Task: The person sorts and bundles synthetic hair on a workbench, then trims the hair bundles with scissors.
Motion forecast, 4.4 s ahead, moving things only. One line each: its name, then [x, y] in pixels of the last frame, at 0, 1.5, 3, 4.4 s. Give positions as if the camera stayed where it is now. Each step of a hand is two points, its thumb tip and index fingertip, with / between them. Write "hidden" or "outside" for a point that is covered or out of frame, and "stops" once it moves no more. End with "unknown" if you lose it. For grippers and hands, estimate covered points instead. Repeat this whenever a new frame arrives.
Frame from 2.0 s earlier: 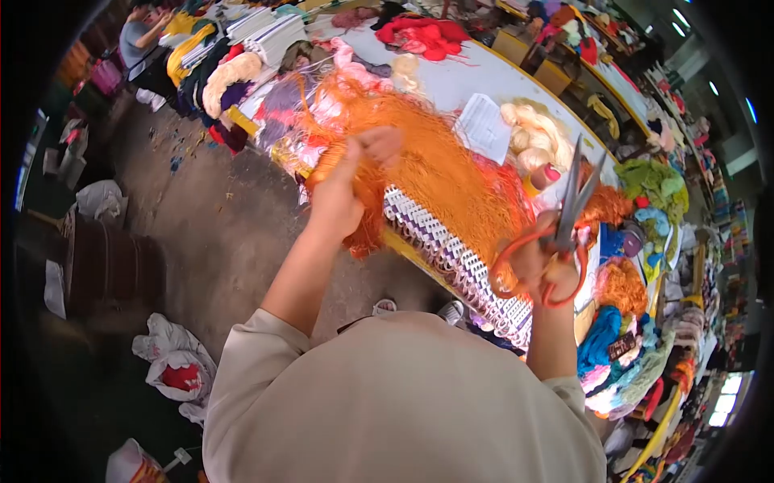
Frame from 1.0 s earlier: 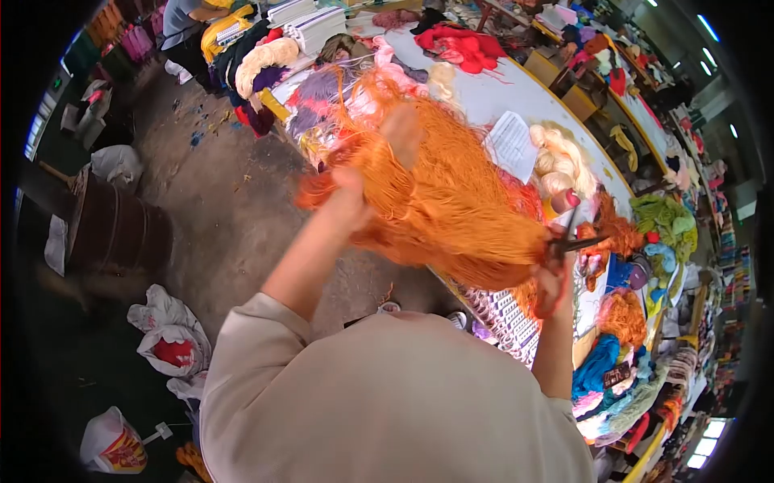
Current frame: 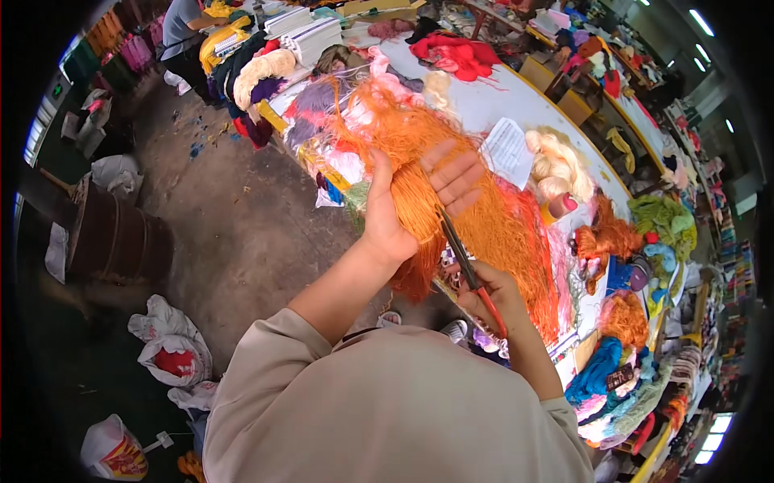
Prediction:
red-handled scissors: [469, 274] [460, 272] [584, 257] [472, 292]
orange synthetic hair bundle: hidden [449, 237] [461, 246] [424, 199]
right hand: [452, 302]/[452, 272] [465, 280]/[461, 253] [541, 276]/[568, 231] [458, 321]/[453, 292]

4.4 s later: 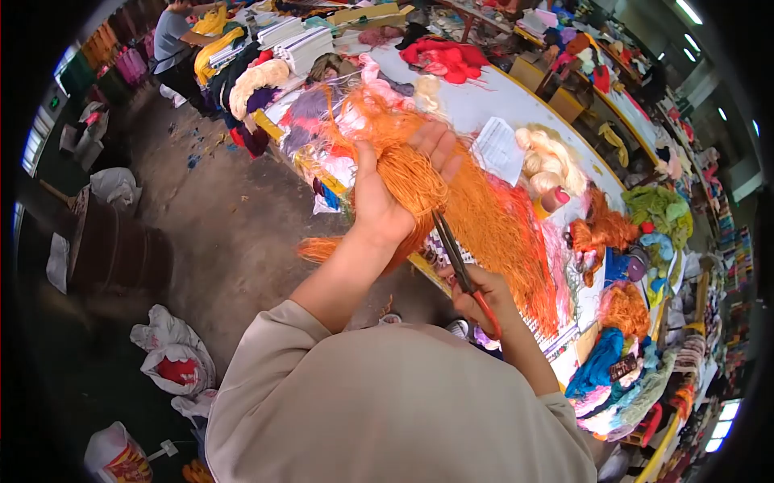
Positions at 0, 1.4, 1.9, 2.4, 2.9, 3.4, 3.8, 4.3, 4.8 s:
red-handled scissors: [462, 275] [510, 222] [557, 235] [586, 243] [606, 275] [584, 353] [572, 383] [595, 453] [520, 465]
orange synthetic hair bundle: [411, 187] [442, 222] [439, 219] [417, 218] [369, 194] [421, 237] [541, 356] [536, 413] [532, 421]
left hand: [356, 140]/[431, 123] [414, 158]/[452, 168] [433, 171]/[464, 177] [386, 137]/[410, 146] [308, 106]/[327, 108] [384, 144]/[406, 153] [558, 410]/[613, 347] [508, 413]/[563, 367] [552, 381]/[592, 386]
right hand: [450, 302]/[445, 277] [474, 230]/[492, 201] [521, 231]/[544, 211] [557, 236]/[580, 219] [588, 267]/[604, 258] [572, 359]/[585, 348] [529, 403]/[582, 352] [568, 455]/[599, 434] [504, 477]/[515, 451]

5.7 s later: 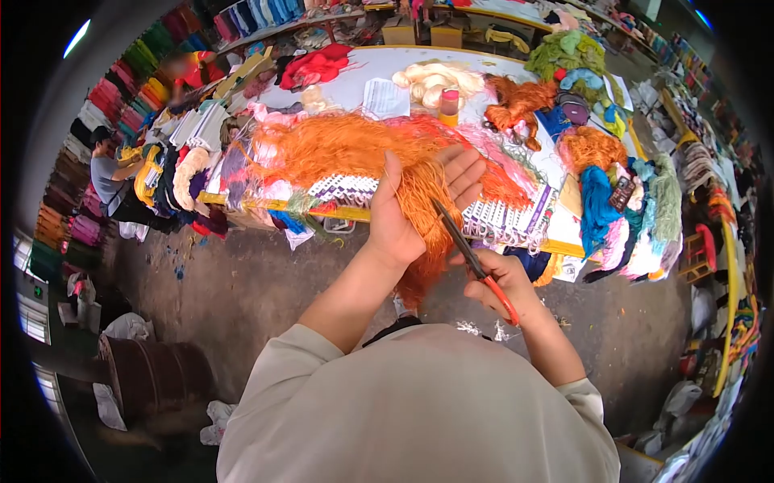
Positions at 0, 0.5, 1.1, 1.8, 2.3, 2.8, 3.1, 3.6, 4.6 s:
red-handled scissors: [476, 267] [495, 204] [561, 231] [604, 267] [553, 243] [485, 277] [471, 276] [474, 274] [477, 262]
orange synthetic hair bundle: [427, 211] [439, 225] [438, 226] [436, 220] [455, 229] [412, 211] [400, 209] [410, 210] [418, 214]
left hand: [386, 150]/[456, 144] [395, 158]/[482, 166] [393, 169]/[436, 156] [480, 226]/[492, 174] [470, 256]/[489, 159] [342, 152]/[404, 116] [337, 157]/[389, 120] [346, 153]/[399, 125] [362, 159]/[411, 136]
right hand: [460, 294]/[458, 266] [468, 216]/[483, 177] [532, 241]/[548, 211] [580, 271]/[598, 246] [514, 270]/[530, 218] [471, 301]/[464, 269] [458, 303]/[453, 276] [458, 301]/[454, 273] [465, 285]/[457, 262]

